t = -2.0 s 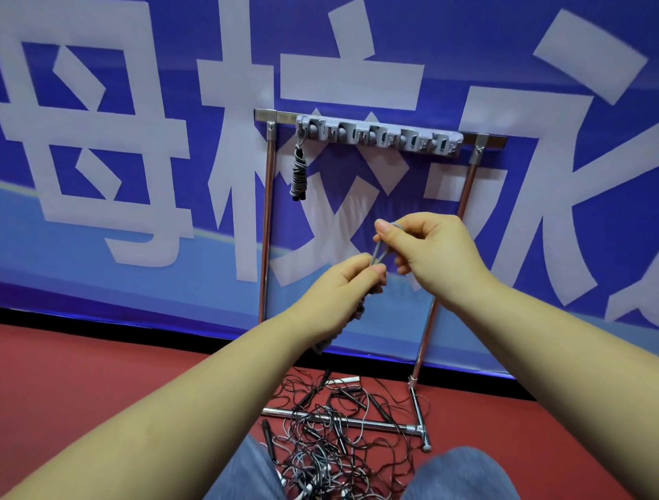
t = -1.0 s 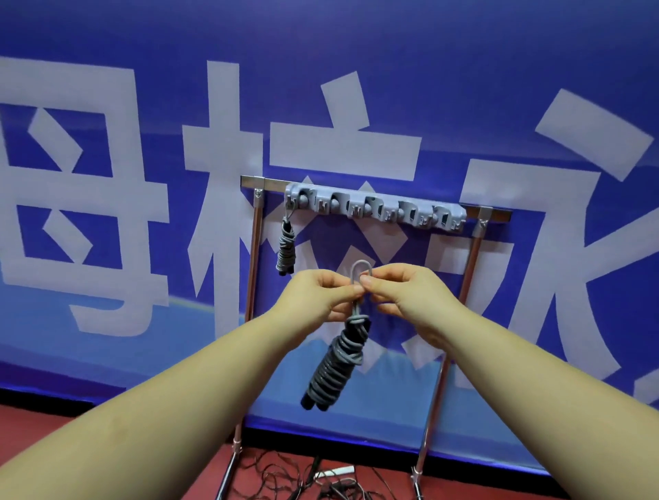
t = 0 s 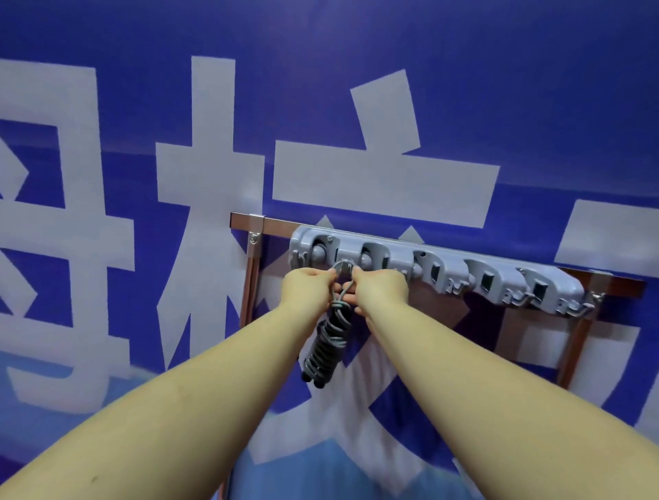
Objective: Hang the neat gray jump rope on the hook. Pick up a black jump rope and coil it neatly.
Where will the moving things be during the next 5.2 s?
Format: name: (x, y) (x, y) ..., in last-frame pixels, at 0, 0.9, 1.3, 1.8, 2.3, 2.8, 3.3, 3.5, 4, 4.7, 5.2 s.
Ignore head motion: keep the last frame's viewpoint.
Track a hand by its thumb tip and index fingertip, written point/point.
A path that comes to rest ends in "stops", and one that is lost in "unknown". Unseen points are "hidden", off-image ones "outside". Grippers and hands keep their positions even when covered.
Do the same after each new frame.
left hand: (337, 272)/(341, 285) (364, 363)/(372, 318) outside/(366, 492) outside outside outside outside outside outside outside outside
right hand: (349, 266)/(345, 282) (373, 382)/(385, 323) outside outside outside outside outside outside outside outside outside

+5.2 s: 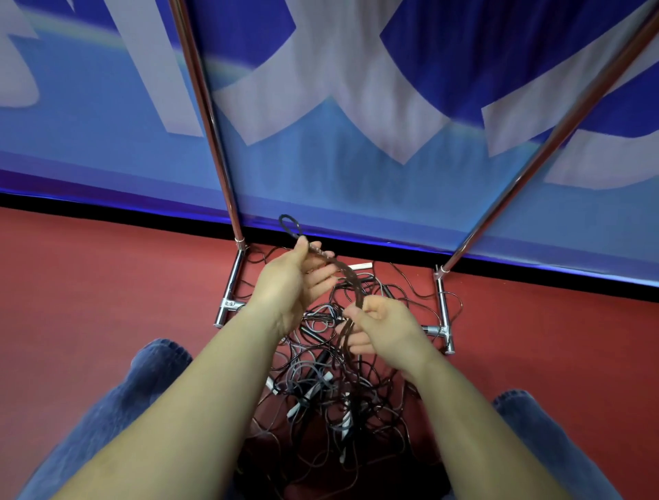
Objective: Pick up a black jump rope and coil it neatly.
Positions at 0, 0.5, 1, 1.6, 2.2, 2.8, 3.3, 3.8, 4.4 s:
black jump rope: (350, 283) (384, 291) (341, 292) (391, 301) (362, 304) (358, 330) (358, 285) (326, 276) (331, 282)
left hand: (305, 237)/(326, 244) (374, 318)/(379, 333) (321, 265)/(333, 265) (386, 297)/(396, 335) (361, 296)/(370, 306) (318, 242)/(331, 252) (370, 298)/(369, 303) (337, 262)/(345, 266) (343, 282)/(346, 284)
right hand: (346, 307)/(342, 320) (410, 272)/(402, 271) (347, 323)/(345, 322) (409, 266)/(402, 263) (402, 265)/(393, 268) (364, 298)/(353, 309) (394, 267)/(374, 277) (373, 294)/(359, 303) (377, 282)/(371, 279)

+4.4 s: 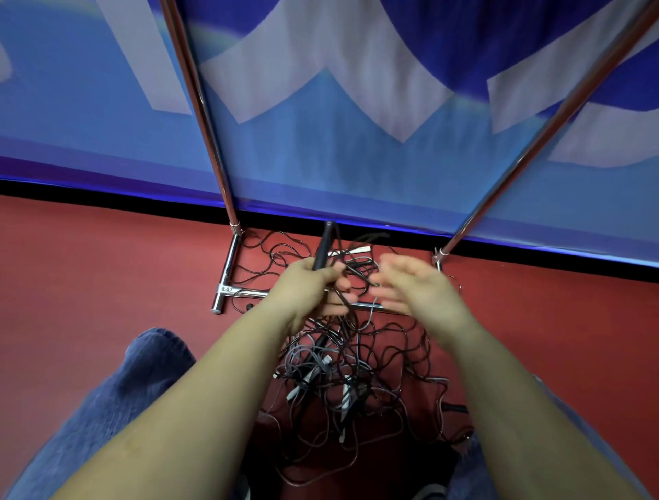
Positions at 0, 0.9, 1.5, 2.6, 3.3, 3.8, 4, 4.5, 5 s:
black jump rope: (329, 266) (368, 278) (313, 263) (324, 262) (321, 264) (350, 276) (338, 269) (330, 261) (333, 265)
left hand: (342, 266)/(345, 268) (377, 296)/(384, 296) (322, 242)/(328, 242) (335, 245)/(343, 245) (333, 252)/(337, 250) (357, 296)/(363, 295) (344, 282)/(350, 278) (341, 249)/(354, 250) (345, 268)/(346, 266)
right hand: (377, 265)/(371, 262) (407, 255)/(405, 255) (354, 309)/(350, 316) (353, 297)/(357, 302) (356, 320)/(349, 310) (398, 261)/(387, 263) (384, 268)/(380, 260) (359, 281)/(358, 286) (367, 286)/(365, 273)

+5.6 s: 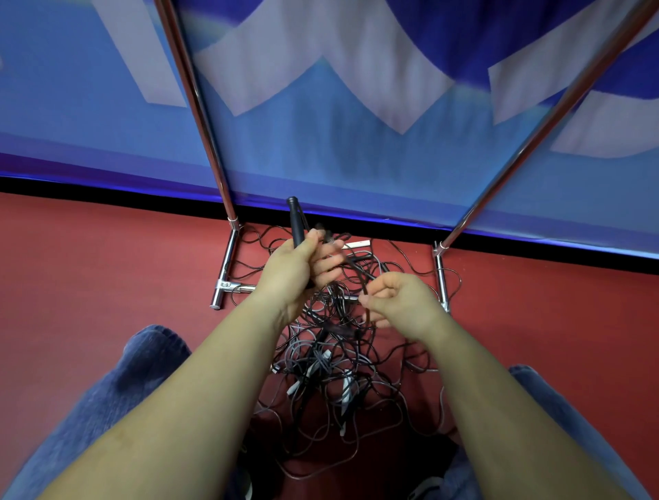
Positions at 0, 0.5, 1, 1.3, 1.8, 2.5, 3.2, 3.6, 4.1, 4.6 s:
black jump rope: (319, 253) (350, 287) (355, 282) (358, 283) (373, 282) (367, 268) (335, 313) (334, 490) hidden hidden
left hand: (317, 230)/(329, 232) (366, 269)/(377, 288) (373, 284)/(388, 286) (370, 285)/(393, 288) (377, 292)/(390, 310) (376, 287)/(375, 288) (353, 298)/(367, 322) (343, 469)/(316, 440) unknown
right hand: (357, 297)/(362, 294) (407, 246)/(404, 250) (395, 240)/(386, 233) (395, 236)/(383, 245) (424, 229)/(418, 257) (407, 231)/(395, 249) (378, 381)/(395, 454) outside unknown

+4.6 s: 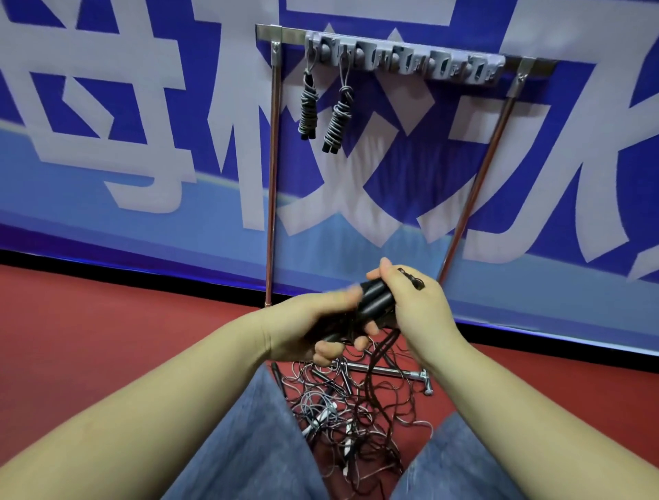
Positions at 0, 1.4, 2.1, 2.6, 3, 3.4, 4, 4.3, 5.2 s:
black jump rope: (362, 307) (330, 318) (351, 328) (338, 324) (337, 357) (359, 340) (323, 327) (336, 344) (329, 325)
left hand: (375, 295)/(375, 337) (309, 284)/(302, 301) (334, 316)/(356, 312) (311, 301)/(318, 319) (334, 328)/(334, 340) (345, 303)/(364, 307) (300, 295)/(308, 307) (317, 312)/(331, 326) (303, 297)/(308, 312)
right hand: (378, 261)/(367, 278) (326, 341)/(325, 379) (348, 337)/(342, 350) (322, 344)/(313, 378) (335, 339)/(343, 328) (344, 312)/(337, 357) (321, 347)/(330, 366) (346, 319)/(348, 331) (330, 356)/(337, 363)

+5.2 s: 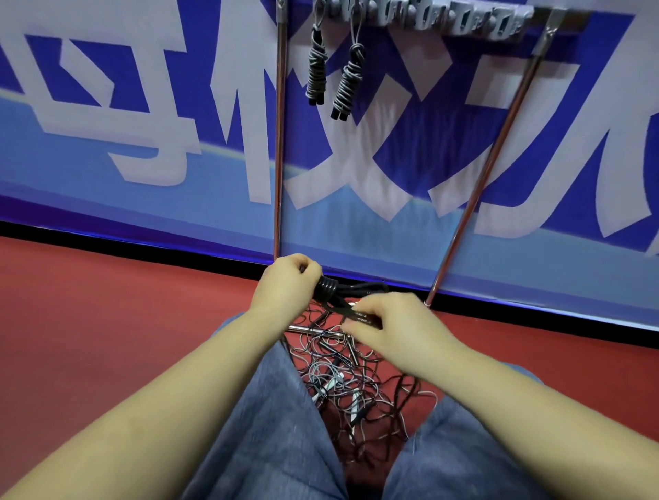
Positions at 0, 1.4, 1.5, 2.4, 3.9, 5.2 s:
black jump rope: (339, 293) (342, 285) (341, 293) (362, 277) (365, 268) (315, 244)
left hand: (312, 265)/(317, 281) (313, 255)/(319, 269) (321, 261)/(327, 276) (337, 261)/(334, 275) (385, 319)/(393, 302) (315, 273)/(312, 269)
right hand: (340, 323)/(348, 330) (348, 315)/(356, 324) (356, 299)/(362, 294) (368, 285)/(359, 292) (364, 269)/(349, 283) (364, 274)/(384, 282)

